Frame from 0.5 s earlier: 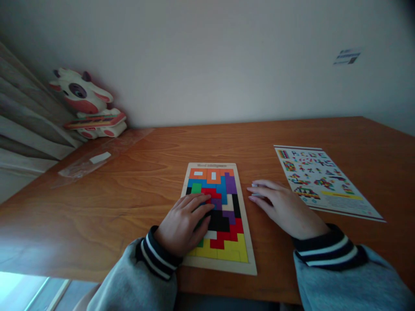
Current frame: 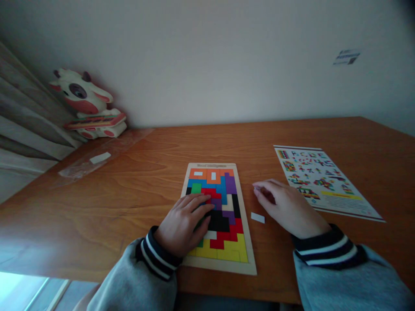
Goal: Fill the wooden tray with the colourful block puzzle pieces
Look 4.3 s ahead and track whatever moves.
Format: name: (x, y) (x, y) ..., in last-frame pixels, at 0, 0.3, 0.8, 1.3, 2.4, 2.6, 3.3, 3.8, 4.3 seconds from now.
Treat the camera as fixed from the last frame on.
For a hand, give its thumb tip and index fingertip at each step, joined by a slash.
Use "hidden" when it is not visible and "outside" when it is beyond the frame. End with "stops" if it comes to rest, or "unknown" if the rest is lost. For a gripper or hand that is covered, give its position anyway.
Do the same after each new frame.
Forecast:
small white rectangular block: (256, 187) (256, 190) (226, 207) stops
small white rectangular block: (258, 218) (258, 218) hidden hidden (244, 199) (229, 199) stops
right hand: (258, 191)/(254, 189) (260, 193)/(251, 187) (233, 206)/(226, 209) (231, 205)/(235, 204) (249, 199)/(246, 200) (234, 203)/(230, 207) (237, 221)/(225, 206) (231, 223)/(225, 210) (233, 215)/(226, 208)

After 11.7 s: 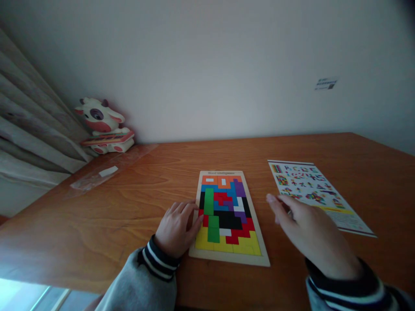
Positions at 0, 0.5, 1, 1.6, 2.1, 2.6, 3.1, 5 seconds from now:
wooden puzzle tray: (225, 213) (233, 210) (227, 190) (186, 175) (191, 193) (206, 170) (247, 176) (222, 194)
small white rectangular block: (238, 209) (245, 206) (235, 181) hidden hidden (160, 194) stops
small white rectangular block: (240, 202) (247, 198) (235, 173) hidden hidden (159, 187) stops
bunch of colourful puzzle pieces: (225, 213) (233, 210) (226, 190) hidden hidden (173, 195) stops
pair of green square blocks: (209, 201) (216, 200) (210, 189) hidden hidden (186, 186) stops
yellow T-shaped block: (201, 237) (211, 233) (209, 222) hidden hidden (204, 208) (204, 208) hidden
left hand: (201, 217)/(200, 210) (210, 273)/(207, 209) (215, 240)/(210, 206) (155, 204)/(160, 205) (162, 209)/(165, 208) (165, 209)/(169, 206) (169, 212)/(173, 208) (201, 215)/(208, 212)
right hand: (265, 201)/(270, 215) (252, 204)/(250, 210) (259, 201)/(250, 182) (171, 207)/(181, 178) (187, 231)/(192, 196) (216, 197)/(218, 180) (263, 186)/(286, 173) unknown

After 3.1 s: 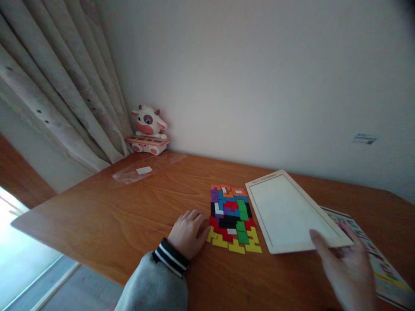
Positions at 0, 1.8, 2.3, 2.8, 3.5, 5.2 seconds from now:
wooden puzzle tray: (290, 212) (257, 224) stops
left hand: (207, 227)/(209, 223) (243, 239)/(249, 238) (252, 246)/(259, 246) (253, 249)/(259, 247) (251, 223)/(251, 212) (263, 208)/(258, 210)

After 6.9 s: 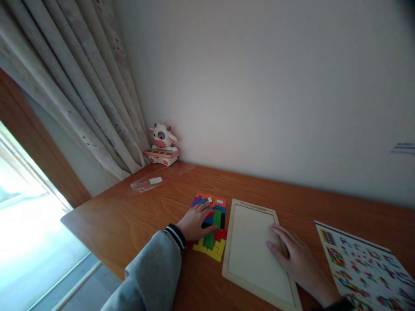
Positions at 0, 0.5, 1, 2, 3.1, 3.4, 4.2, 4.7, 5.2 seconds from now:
pair of green square blocks: (217, 219) (217, 219) (214, 219) (234, 239) (240, 245) (242, 246) (241, 250) stops
left hand: (217, 231)/(216, 212) (222, 228)/(224, 216) (221, 226)/(224, 216) (247, 255)/(234, 240) (222, 207)/(226, 215) (218, 205)/(221, 212) (200, 217)/(203, 211) (223, 218)/(220, 207) (222, 222)/(216, 208)
right hand: (271, 243)/(270, 229) (273, 238)/(271, 229) (273, 233)/(271, 227) (243, 255)/(239, 241) (244, 251)/(242, 242) (243, 250)/(242, 242) (238, 254)/(238, 247) stops

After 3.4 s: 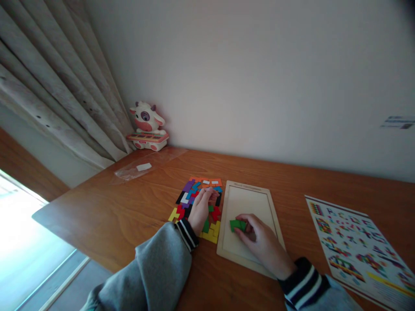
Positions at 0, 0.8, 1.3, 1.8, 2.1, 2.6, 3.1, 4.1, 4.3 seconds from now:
yellow T-shaped block: (215, 228) (215, 228) (215, 228) (215, 228) (215, 228) (215, 228) (215, 228) (216, 220) (215, 216)
left hand: (212, 188)/(215, 194) (193, 201)/(196, 195) (217, 200)/(214, 190) (216, 204)/(210, 190) (215, 202)/(213, 193) (217, 209)/(216, 197) (209, 220)/(209, 196) (218, 231)/(222, 217) (219, 226)/(222, 213)
right hand: (238, 228)/(237, 221) (234, 233)/(233, 226) (233, 235)/(233, 226) (234, 234)/(232, 227) (235, 234)/(232, 227) (236, 233)/(234, 226) (236, 233)/(235, 227) (236, 233)/(232, 227) (232, 240)/(226, 236)

